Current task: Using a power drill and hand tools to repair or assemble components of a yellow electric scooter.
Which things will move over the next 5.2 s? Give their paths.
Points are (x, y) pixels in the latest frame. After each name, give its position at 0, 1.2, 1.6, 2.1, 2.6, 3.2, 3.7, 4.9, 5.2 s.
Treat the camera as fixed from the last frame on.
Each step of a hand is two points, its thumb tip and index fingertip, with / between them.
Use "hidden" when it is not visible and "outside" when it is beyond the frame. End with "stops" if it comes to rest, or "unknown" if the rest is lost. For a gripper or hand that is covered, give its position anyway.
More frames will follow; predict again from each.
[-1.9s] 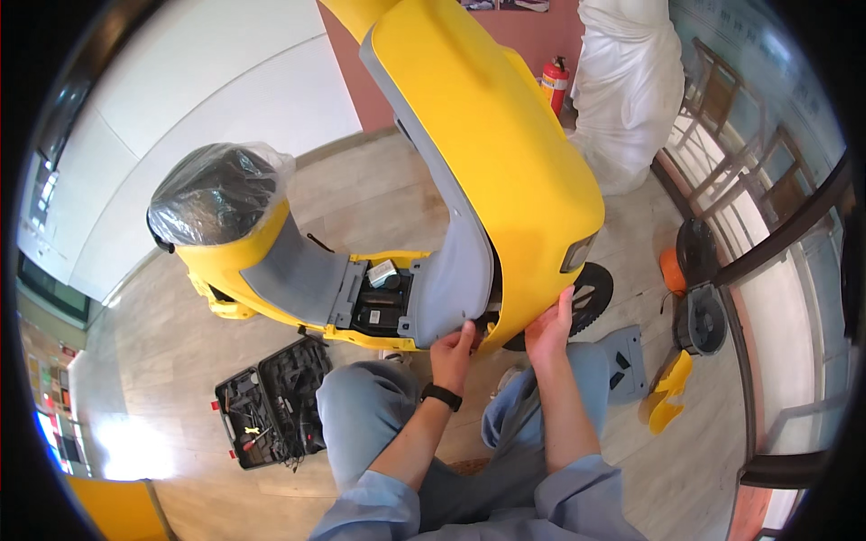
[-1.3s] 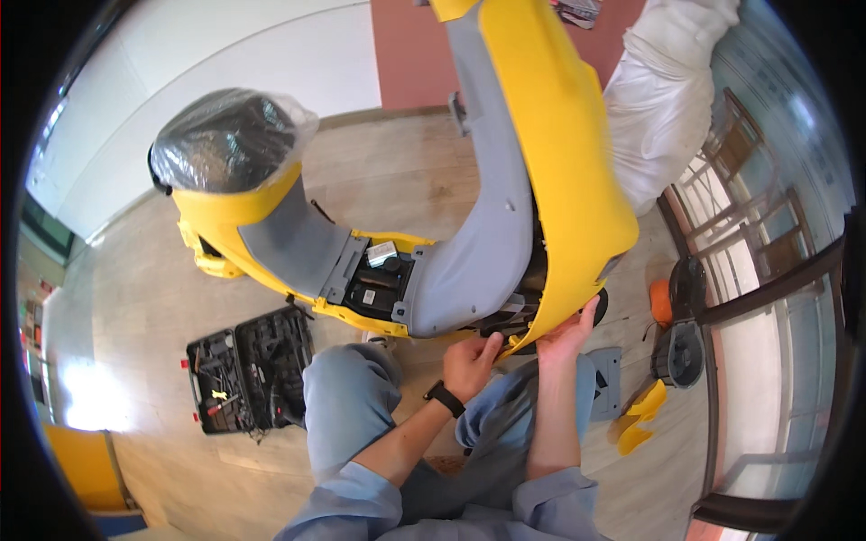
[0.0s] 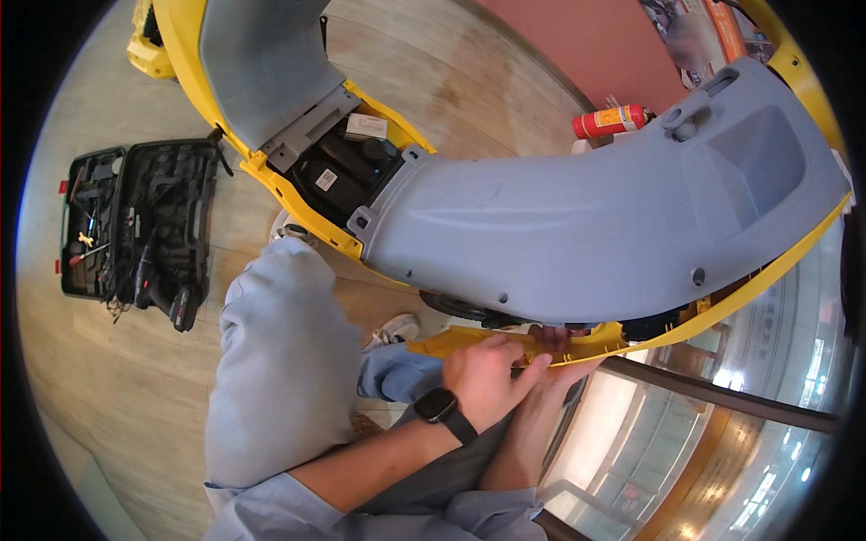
yellow scooter front fairing with headlight: (704, 319) (583, 159) (608, 147) (627, 146) (653, 162) (663, 168) (675, 203) (688, 253) (693, 228)
left hand: (546, 359)/(516, 364) (585, 253)/(596, 182) (554, 288)/(557, 183) (519, 260)/(514, 144) (539, 200)/(523, 125) (526, 169)/(518, 102) (568, 208)/(563, 143) (536, 224)/(516, 151) (510, 217)/(505, 150)
right hand: (616, 336)/(583, 334) (564, 299)/(550, 266) (552, 300)/(536, 272) (559, 308)/(542, 296) (579, 309)/(559, 293) (590, 317)/(561, 306) (571, 291)/(549, 276) (558, 348)/(542, 319) (561, 330)/(539, 317)

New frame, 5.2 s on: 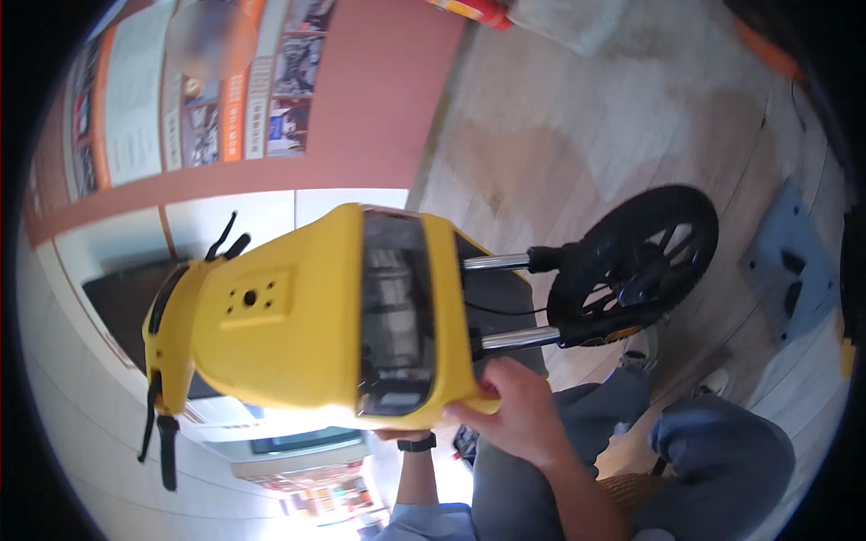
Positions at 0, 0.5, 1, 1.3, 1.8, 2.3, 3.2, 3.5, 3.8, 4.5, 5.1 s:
yellow scooter front fairing with headlight: (311, 325) (377, 292) (398, 234) (439, 200) (422, 208) (402, 184) (291, 323) (279, 327) (278, 330) (267, 322) (256, 362)
left hand: (390, 404)/(388, 372) (423, 385)/(383, 355) (435, 374)/(372, 322) (463, 385)/(377, 330) (448, 387)/(372, 337) (437, 396)/(365, 342) (359, 397)/(299, 356) (358, 394)/(294, 360) (357, 394)/(294, 355) (325, 393)/(290, 355) (324, 389)/(290, 360)
right hand: (454, 409)/(485, 389) (513, 318)/(519, 307) (547, 286)/(538, 296) (566, 270)/(556, 254) (532, 273)/(502, 254) (521, 268)/(495, 254) (418, 396)/(299, 373) (406, 406)/(300, 362) (404, 402)/(291, 368) (404, 403)/(340, 401) (304, 392)/(216, 339)

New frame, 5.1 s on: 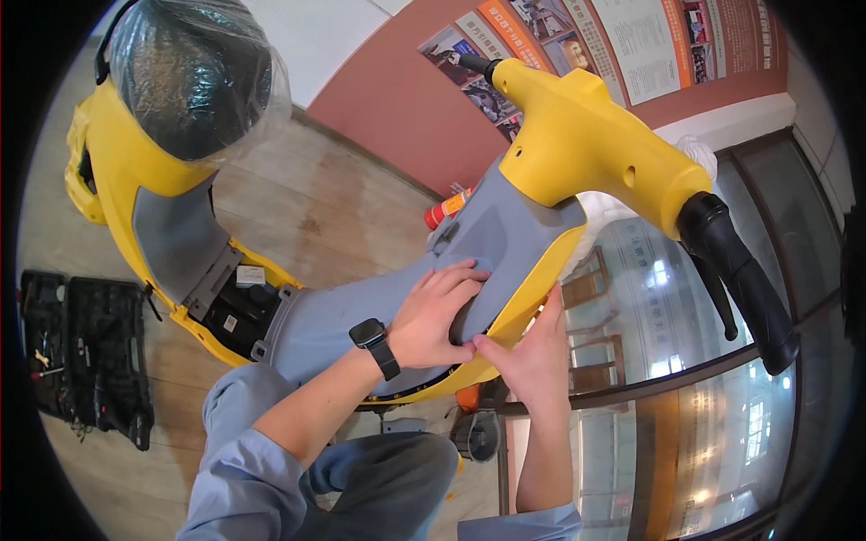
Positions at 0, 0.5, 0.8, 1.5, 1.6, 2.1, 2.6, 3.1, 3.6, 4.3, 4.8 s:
yellow scooter front fairing with headlight: (525, 304) (532, 303) (532, 304) (542, 303) (543, 297) (537, 308) (537, 310) (539, 306) (538, 309) (541, 312) (530, 321)
left hand: (469, 342)/(481, 292) (474, 345)/(483, 292) (477, 343)/(482, 290) (484, 353)/(489, 300) (483, 352)/(488, 301) (485, 349)/(488, 299) (488, 348)/(495, 294) (481, 344)/(494, 293) (467, 363)/(491, 302) stops
right hand: (485, 338)/(560, 283) (494, 337)/(555, 286) (492, 340)/(557, 283) (474, 371)/(484, 354) (476, 367)/(487, 354) (479, 372)/(495, 358) (475, 366)/(491, 355) (493, 368)/(497, 363) (488, 359)/(493, 357) (491, 364)/(495, 361) (520, 398)/(548, 389)

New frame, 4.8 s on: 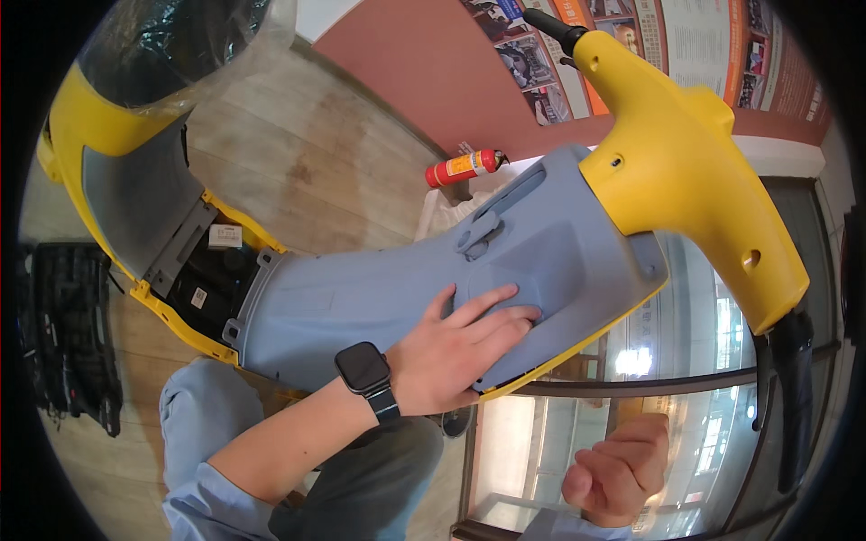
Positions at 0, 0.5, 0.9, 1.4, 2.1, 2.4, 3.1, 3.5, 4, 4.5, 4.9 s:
yellow scooter front fairing with headlight: (562, 358) (533, 331) (503, 300) (468, 283) (471, 296) (475, 297) (485, 295) stops
left hand: (479, 388)/(526, 327) (470, 386)/(510, 324) (415, 425)/(418, 395) (386, 411)/(388, 383) (387, 401)/(384, 387) (392, 391)/(385, 385) (400, 395)/(394, 389) (384, 381)/(377, 373) (367, 410)/(357, 401) (319, 400)/(304, 414) outside
right hand: (546, 456)/(579, 453) (473, 397)/(457, 380) (456, 372)/(421, 359) (432, 368)/(394, 362) (403, 384)/(390, 360) (409, 387)/(400, 362) (413, 384)/(407, 367) (403, 378)/(391, 366) (374, 407)/(365, 405) (422, 485)/(413, 495) (475, 494)/(468, 502)

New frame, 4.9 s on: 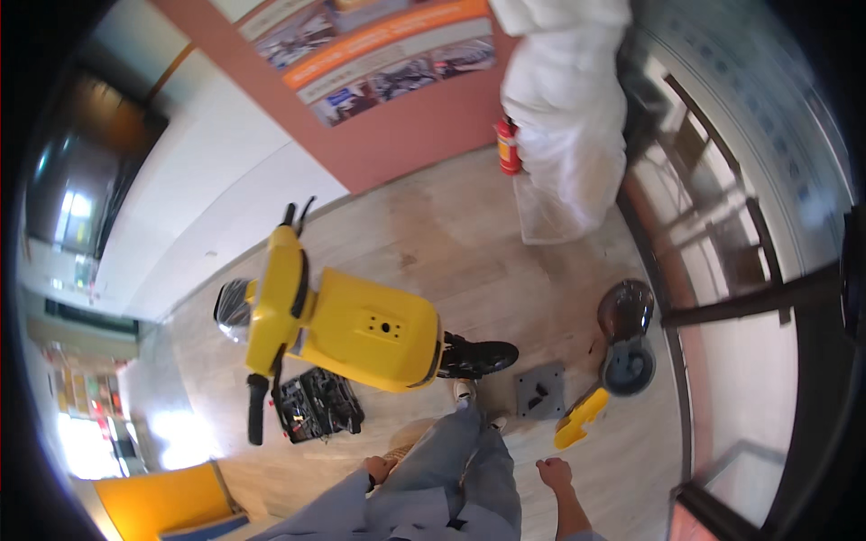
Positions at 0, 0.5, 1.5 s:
left hand: (395, 460)/(385, 468) (400, 467)/(396, 481) (466, 411)/(465, 434)
right hand: (539, 461)/(544, 467) (489, 336)/(498, 340) (487, 242)/(490, 232)

